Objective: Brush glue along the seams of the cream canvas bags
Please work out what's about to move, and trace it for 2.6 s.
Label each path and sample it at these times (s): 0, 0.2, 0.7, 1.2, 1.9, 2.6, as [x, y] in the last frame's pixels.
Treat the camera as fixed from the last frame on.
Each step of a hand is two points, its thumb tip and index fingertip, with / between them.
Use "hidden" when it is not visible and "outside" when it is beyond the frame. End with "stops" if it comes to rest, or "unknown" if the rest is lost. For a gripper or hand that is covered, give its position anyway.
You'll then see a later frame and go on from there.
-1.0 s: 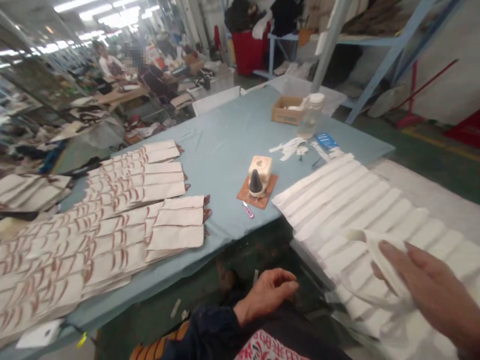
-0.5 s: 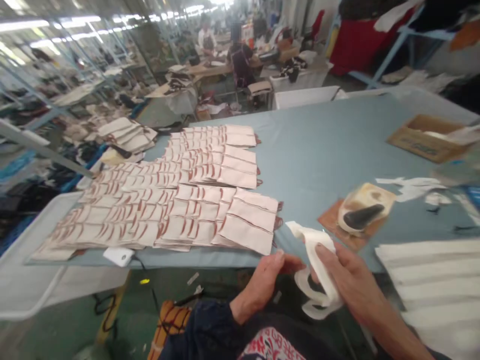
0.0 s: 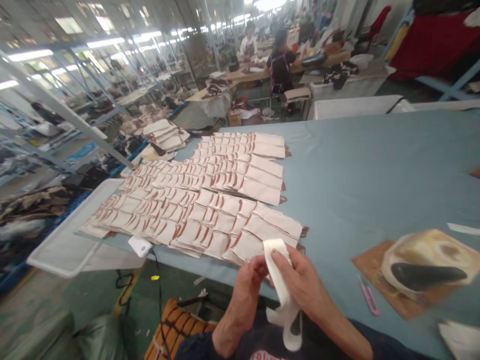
white fabric strip bundle: [282, 285] [257, 248] [186, 215] [156, 208] [158, 210] [162, 215]
left hand: [249, 258]/[276, 257] [242, 261]/[259, 246] [185, 226]/[195, 222] [154, 210]/[161, 209] [154, 218]/[158, 219] [158, 215]/[162, 218]
right hand: [269, 249]/[266, 262] [251, 228]/[250, 239] [184, 201]/[187, 208] [154, 190]/[157, 191] [164, 196]/[164, 194] [176, 193]/[177, 195]

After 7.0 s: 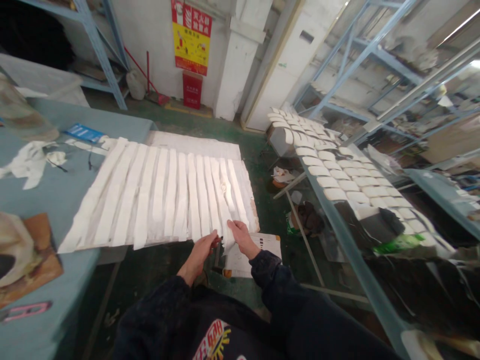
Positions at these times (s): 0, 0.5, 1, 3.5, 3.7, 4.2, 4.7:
white fabric strip bundle: [227, 236] [217, 237] [213, 227] [229, 193] [226, 186] [221, 173] [220, 163]
left hand: [217, 230]/[219, 236] [217, 219]/[217, 219] [213, 221]/[215, 223] [223, 232]/[221, 233] [204, 238]/[206, 241] [147, 298]/[163, 294] [141, 309]/[158, 302]

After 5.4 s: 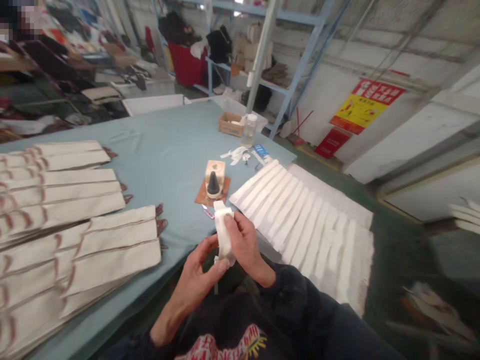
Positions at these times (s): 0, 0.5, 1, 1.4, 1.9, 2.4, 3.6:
white fabric strip bundle: [223, 232] [72, 284] outside outside outside outside outside
left hand: [228, 260]/[227, 238] [84, 304]/[104, 306] outside outside outside outside outside
right hand: [223, 214]/[225, 231] [49, 253]/[73, 267] outside outside outside outside outside

